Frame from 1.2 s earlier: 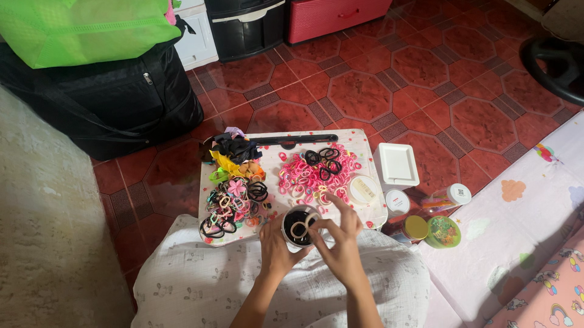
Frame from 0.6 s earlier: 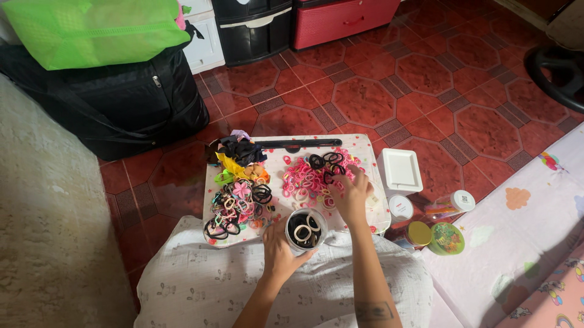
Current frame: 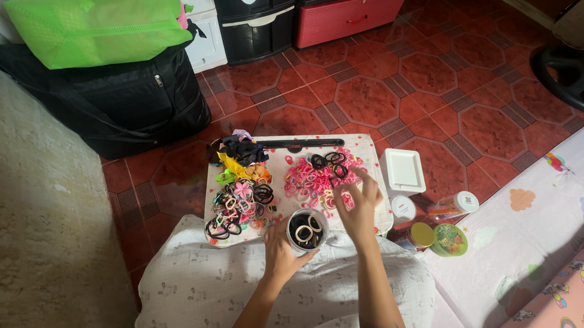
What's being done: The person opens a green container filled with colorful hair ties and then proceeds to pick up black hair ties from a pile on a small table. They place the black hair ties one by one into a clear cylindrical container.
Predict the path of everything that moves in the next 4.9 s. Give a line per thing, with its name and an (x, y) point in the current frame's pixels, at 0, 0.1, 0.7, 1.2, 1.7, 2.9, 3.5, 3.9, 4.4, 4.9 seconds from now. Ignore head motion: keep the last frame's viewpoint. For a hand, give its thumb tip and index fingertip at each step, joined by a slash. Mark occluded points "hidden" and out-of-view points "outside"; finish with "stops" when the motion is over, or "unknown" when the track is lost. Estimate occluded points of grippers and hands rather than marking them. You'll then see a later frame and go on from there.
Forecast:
black hair tie: (336, 182) (329, 211) hidden hidden hidden hidden hidden hidden hidden hidden
black hair tie: (340, 170) (340, 170) (340, 170) (340, 171) (346, 169) (333, 187) (332, 187) (329, 192) (299, 233) hidden
right hand: (333, 195)/(337, 191) (330, 220)/(332, 211) (318, 212)/(316, 205) (334, 173)/(340, 172) (350, 169)/(353, 169) (306, 234)/(304, 227) (332, 197)/(332, 189) (331, 202)/(333, 195) (298, 241)/(295, 236) (316, 170)/(316, 163)

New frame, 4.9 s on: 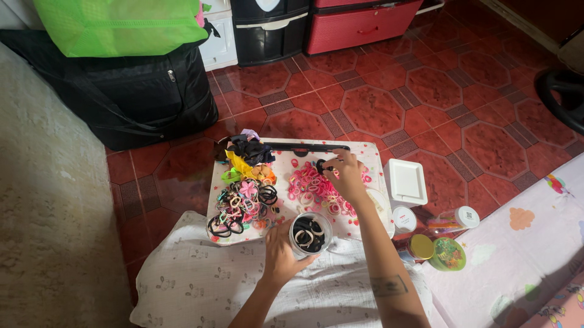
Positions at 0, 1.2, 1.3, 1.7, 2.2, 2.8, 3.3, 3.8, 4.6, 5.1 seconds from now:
black hair tie: (344, 163) (344, 163) (344, 163) (342, 162) (345, 164) (350, 171) (316, 239) hidden hidden hidden
thin black hair tie: hidden (336, 160) (336, 160) (336, 160) (336, 160) (336, 160) (336, 160) (336, 159) (341, 167) (332, 210)
right hand: (324, 174)/(325, 167) (329, 224)/(328, 217) (334, 189)/(336, 183) (337, 170)/(343, 168) (340, 168)/(343, 165) (344, 169)/(347, 168) (318, 251)/(320, 239) (339, 166)/(341, 160) (339, 173)/(340, 171) (333, 217)/(336, 211)

